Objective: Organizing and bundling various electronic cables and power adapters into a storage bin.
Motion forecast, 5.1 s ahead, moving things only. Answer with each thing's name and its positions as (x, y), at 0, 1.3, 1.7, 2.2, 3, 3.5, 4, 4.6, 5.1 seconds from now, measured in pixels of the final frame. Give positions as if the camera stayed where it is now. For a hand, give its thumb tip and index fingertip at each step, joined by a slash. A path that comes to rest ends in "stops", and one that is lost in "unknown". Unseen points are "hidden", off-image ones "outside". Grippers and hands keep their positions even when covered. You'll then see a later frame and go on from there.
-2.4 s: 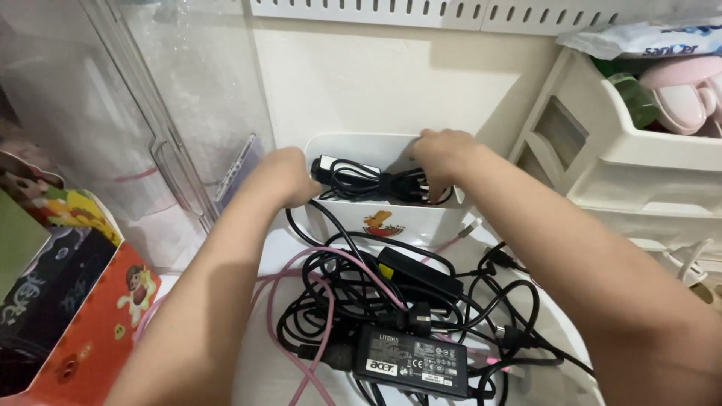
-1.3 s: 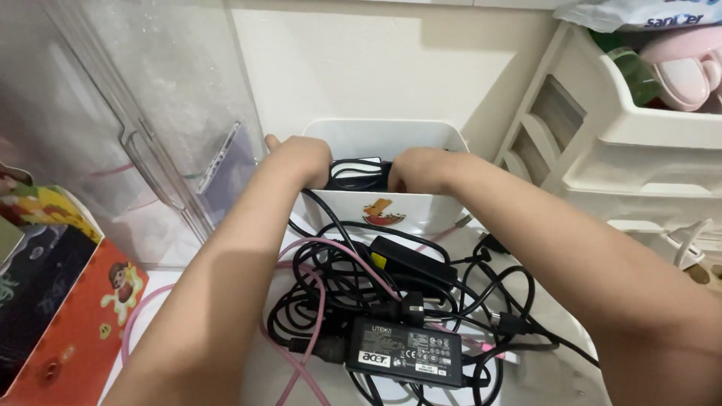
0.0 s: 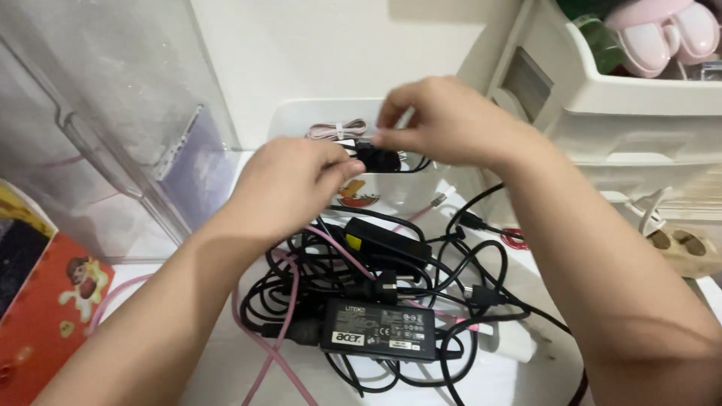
black HDMI cable: (479, 242) (460, 263) (484, 260) (426, 72) (413, 73) (384, 15) (370, 26) outside (408, 69)
left hand: (354, 166)/(347, 170) (445, 257)/(436, 236) (421, 191)/(428, 184) (312, 66)/(337, 68) (384, 88)/(409, 104) (317, 21)/(337, 39) outside outside (411, 100)/outside
right hand: (376, 145)/(383, 133) (426, 210)/(423, 190) (377, 178)/(370, 145) (456, 94)/(446, 112) (436, 71)/(423, 77) (421, 67)/(408, 76) (424, 44)/(391, 67) (384, 77)/(368, 66) (439, 66)/(417, 60)

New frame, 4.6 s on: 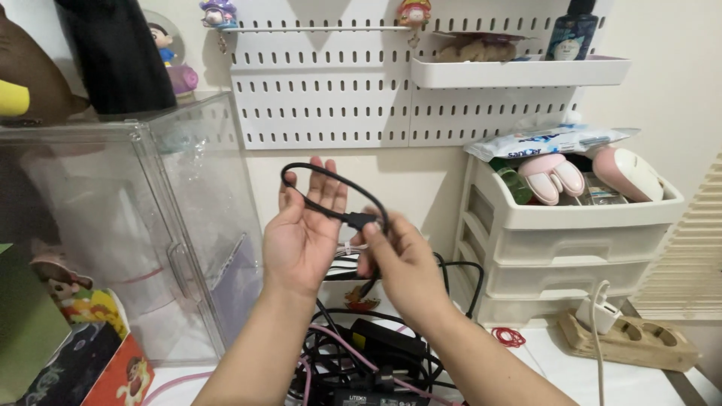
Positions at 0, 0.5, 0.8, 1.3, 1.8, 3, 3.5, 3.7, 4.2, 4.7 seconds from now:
black HDMI cable: (338, 197) (381, 225) (384, 223) (374, 216) (368, 216) (322, 235) (342, 241) (365, 242) (370, 240) (364, 239)
left hand: (288, 188)/(291, 175) (384, 242)/(344, 169) (381, 252)/(371, 236) (368, 233)/(373, 231) (377, 216)/(383, 210) (280, 193)/(317, 207) (320, 185)/(335, 207) (360, 207)/(371, 230) (361, 207)/(382, 227) (363, 204)/(381, 227)
right hand: (367, 231)/(358, 223) (399, 222)/(387, 217) (394, 222)/(379, 209) (396, 211)/(382, 199) (391, 215)/(384, 201) (382, 273)/(379, 249) (417, 236)/(417, 238) (413, 226)/(416, 234) (388, 229)/(368, 224) (425, 197)/(365, 209)

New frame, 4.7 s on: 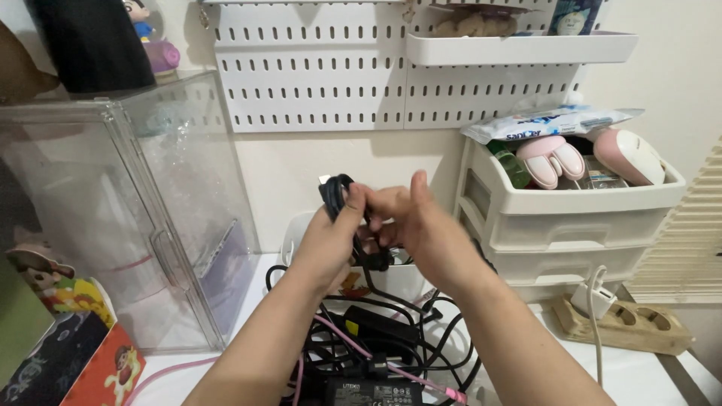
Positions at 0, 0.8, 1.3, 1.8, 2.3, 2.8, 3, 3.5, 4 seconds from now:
black HDMI cable: (357, 223) (236, 189) (280, 212) (331, 244) (289, 237) (364, 260) (390, 282) (381, 265) (367, 237)
left hand: (355, 187)/(375, 212) (169, 154)/(224, 151) (261, 151)/(308, 173) (344, 209)/(355, 231) (308, 218)/(360, 210) (382, 234)/(415, 252) (409, 244)/(430, 290) (399, 230)/(408, 255) (334, 187)/(398, 217)
right hand: (420, 179)/(358, 193) (400, 275)/(413, 300) (423, 244)/(420, 245) (399, 229)/(409, 222) (439, 232)/(440, 234) (425, 192)/(412, 194) (443, 162)/(405, 164) (394, 223)/(375, 201) (375, 242)/(363, 210)

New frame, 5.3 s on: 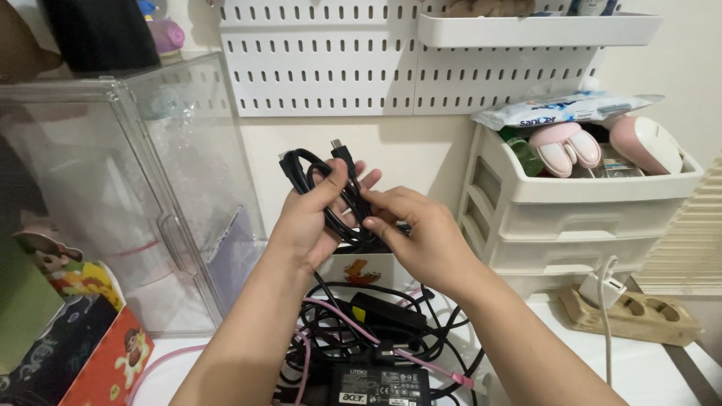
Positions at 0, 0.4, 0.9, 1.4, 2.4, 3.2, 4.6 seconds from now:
black HDMI cable: (334, 201) (345, 214) (342, 220) (373, 244) (375, 243) (349, 213) (393, 212)
red rubber band: (511, 316) (511, 316) (511, 316) (499, 311) (517, 289) hidden (420, 180)
left hand: (335, 162)/(346, 165) (354, 178)/(358, 186) (350, 176)/(347, 206) (398, 210)/(389, 226) (399, 207)/(392, 226) (318, 176)/(353, 188) (377, 222)/(365, 206)
right hand: (369, 223)/(365, 192) (390, 217)/(378, 198) (515, 306)/(515, 304) (511, 320)/(517, 312) (524, 296)/(525, 296) (385, 188)/(368, 210) (445, 171)/(418, 168)

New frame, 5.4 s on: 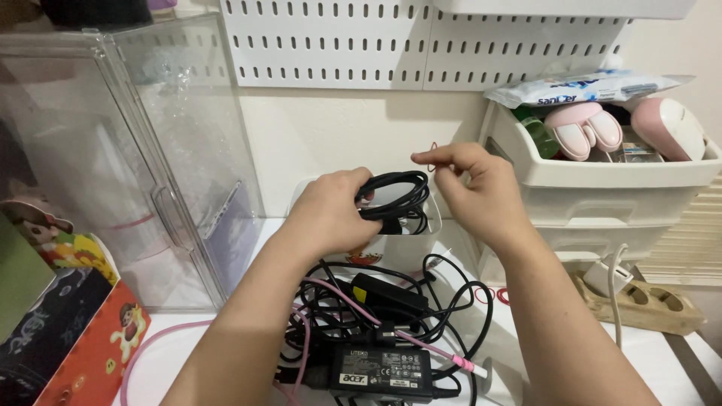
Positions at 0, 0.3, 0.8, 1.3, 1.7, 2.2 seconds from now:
black HDMI cable: (386, 196) (382, 194) (383, 193) (404, 190) (361, 153) (332, 142)
red rubber band: (432, 157) (422, 156) (445, 154) (432, 163) (380, 180) (377, 164)
left hand: (374, 224)/(365, 199) (370, 224)/(361, 197) (375, 225)/(363, 199) (388, 217)/(380, 177) (374, 184)/(356, 162) (360, 172)/(349, 161)
right hand: (439, 170)/(420, 158) (432, 177)/(414, 160) (447, 159)/(437, 132) (408, 195)/(449, 145) (378, 202)/(390, 180) (467, 169)/(448, 178)

